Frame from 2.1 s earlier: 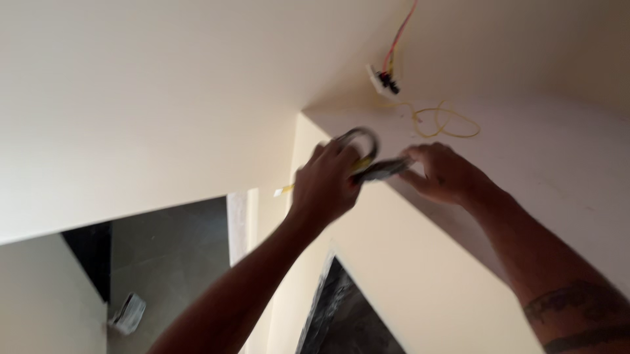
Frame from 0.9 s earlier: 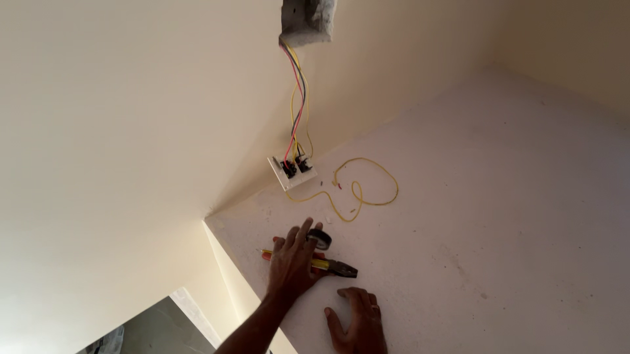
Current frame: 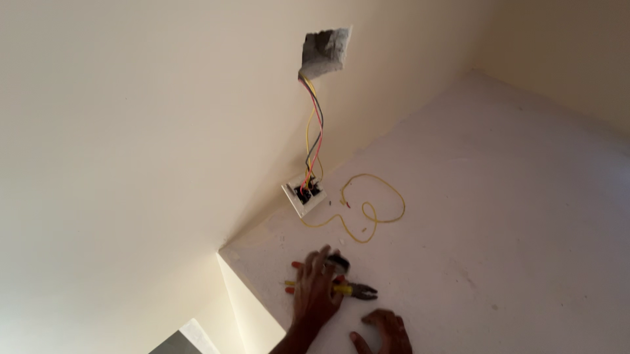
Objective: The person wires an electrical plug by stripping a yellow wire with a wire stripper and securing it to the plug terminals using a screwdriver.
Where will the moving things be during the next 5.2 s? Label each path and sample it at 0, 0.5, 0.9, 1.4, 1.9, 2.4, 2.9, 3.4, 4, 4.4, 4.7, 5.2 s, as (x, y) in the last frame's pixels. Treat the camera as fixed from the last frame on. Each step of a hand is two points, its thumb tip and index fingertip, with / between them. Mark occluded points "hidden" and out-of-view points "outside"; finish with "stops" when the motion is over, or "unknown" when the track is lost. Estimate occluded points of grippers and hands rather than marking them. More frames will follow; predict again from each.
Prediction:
red-handled pliers: (346, 290) (344, 289) (344, 293) (346, 290) (346, 288) (346, 287) (348, 282) (339, 273) (326, 262) (326, 262) (326, 262) (347, 266)
yellow screwdriver: (323, 287) (321, 282) (325, 290) (322, 285) (317, 286) (312, 286) (322, 284) (327, 291) (319, 294) (313, 296) stops
black tape roll: (337, 264) (334, 258) (335, 259) (334, 258) (337, 256) (332, 255) (334, 255) (334, 249) stops
white three-pin plug: hidden (329, 270) (328, 270) (325, 270) (323, 265) (321, 259) (327, 259) (322, 253) stops
left hand: (338, 290)/(337, 259) (330, 287)/(327, 255) (335, 280)/(333, 268) (326, 289)/(319, 262) (300, 260)/(281, 234) (315, 272)/(306, 254) (339, 288)/(317, 248) (314, 281)/(307, 241) (345, 289)/(311, 249) (353, 302)/(317, 257) (330, 267)/(308, 232) (327, 300)/(313, 278)
right hand: (351, 332)/(365, 317) (354, 302)/(371, 285) (354, 314)/(372, 299) (357, 311)/(369, 308) unknown

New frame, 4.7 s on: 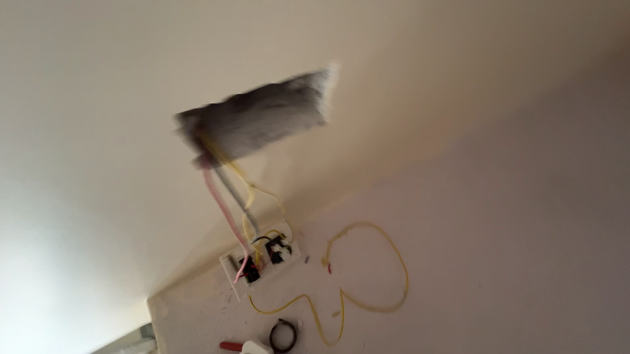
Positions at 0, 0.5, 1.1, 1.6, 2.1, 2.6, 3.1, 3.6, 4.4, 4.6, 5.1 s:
red-handled pliers: (234, 347) outside outside stops
white three-pin plug: (256, 348) (256, 348) (256, 348) (256, 348) (256, 348) (256, 343) outside outside outside outside outside
loose yellow wire: (344, 295) (344, 295) (353, 303) (354, 301) (358, 278) outside stops
left hand: (281, 341)/(265, 296) outside/(268, 334) (295, 347)/(289, 320) (347, 337)/(332, 320) (325, 335)/(321, 324) (262, 324)/(261, 300) (236, 346)/(257, 332) (297, 346)/(316, 330) (284, 350)/(303, 334) stops
right hand: (279, 347)/(309, 304) outside (339, 283)/(340, 270) (337, 279)/(336, 279) (359, 243)/(361, 237) outside (318, 344)/(302, 325) outside outside outside outside

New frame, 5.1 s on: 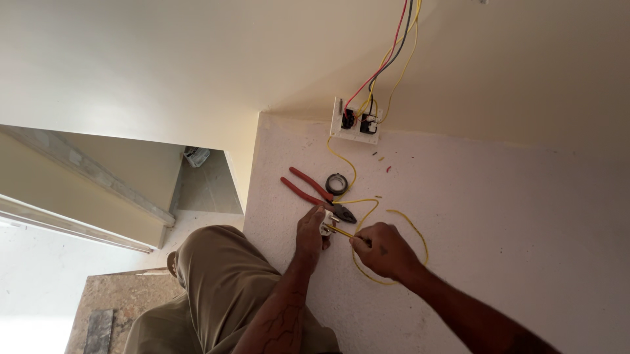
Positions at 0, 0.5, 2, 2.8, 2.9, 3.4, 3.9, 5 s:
yellow screwdriver: (354, 238) (351, 237) (345, 230) (341, 234) (344, 232) (347, 235) (346, 237) (345, 231)
right hand: (352, 241)/(363, 249) (351, 228)/(354, 247) (345, 231)/(348, 232) (352, 248)/(353, 239) (347, 239)/(351, 235) (344, 232)/(346, 248) (343, 243)/(356, 249) (340, 234)/(347, 233)

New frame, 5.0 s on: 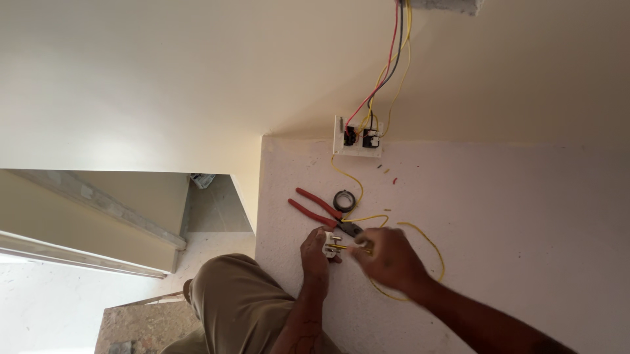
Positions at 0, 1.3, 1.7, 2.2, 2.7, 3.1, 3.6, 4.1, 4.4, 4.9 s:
yellow screwdriver: (356, 250) (359, 256) (369, 261) (362, 260) (358, 260) (355, 255) (355, 256) (358, 255) stops
right hand: (352, 251)/(359, 249) (357, 261)/(360, 252) (362, 265)/(373, 261) (351, 258)/(369, 268) (354, 258)/(366, 271) (359, 264)/(367, 262) (369, 273)/(368, 264) (357, 261)/(366, 262) (351, 258)/(361, 254) (349, 258)/(360, 260)

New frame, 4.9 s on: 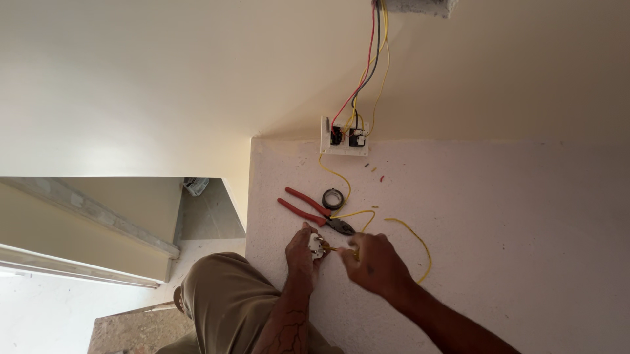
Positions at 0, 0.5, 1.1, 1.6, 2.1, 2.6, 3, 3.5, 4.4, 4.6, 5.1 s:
yellow screwdriver: (350, 252) (349, 255) (344, 251) (343, 251) (345, 257) (348, 256) (381, 265) (373, 266) (364, 260) (367, 258) (371, 257)
white three-pin plug: (317, 246) (313, 246) (313, 245) (314, 245) (314, 245) (316, 246) (348, 260) (339, 259) (332, 254) (333, 250) (337, 253)
left hand: (304, 224)/(316, 231) (301, 224)/(313, 231) (299, 224)/(312, 230) (301, 225)/(313, 231) (303, 223)/(314, 231) (306, 224)/(318, 232) (336, 235)/(345, 242) (331, 236)/(337, 245) (322, 230)/(329, 239) (323, 227)/(330, 236) (328, 230)/(335, 240)
right hand: (339, 254)/(350, 255) (339, 258)/(353, 263) (334, 257)/(348, 260) (337, 251)/(352, 253) (339, 256)/(346, 271) (343, 259)/(359, 261) (380, 265)/(389, 274) (371, 274)/(383, 276) (366, 269)/(367, 263) (365, 262)/(378, 264) (371, 261)/(380, 262)

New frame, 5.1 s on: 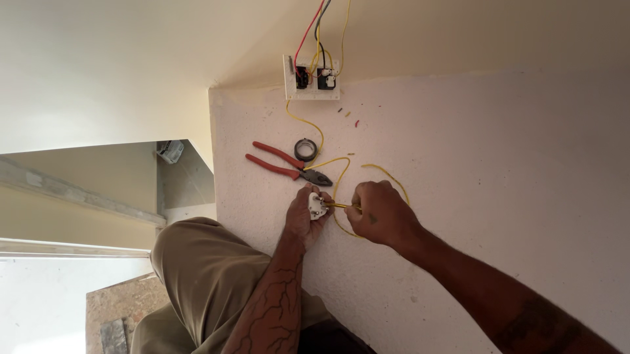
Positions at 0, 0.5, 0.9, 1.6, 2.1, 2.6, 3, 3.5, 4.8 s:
right hand: (350, 210)/(360, 211) (353, 214)/(357, 213) (354, 214)/(358, 213) (349, 212)/(358, 215) (347, 212)/(356, 211) (345, 209)/(362, 215) (349, 212)/(356, 208) (347, 212)/(353, 200) (348, 198)/(357, 191)

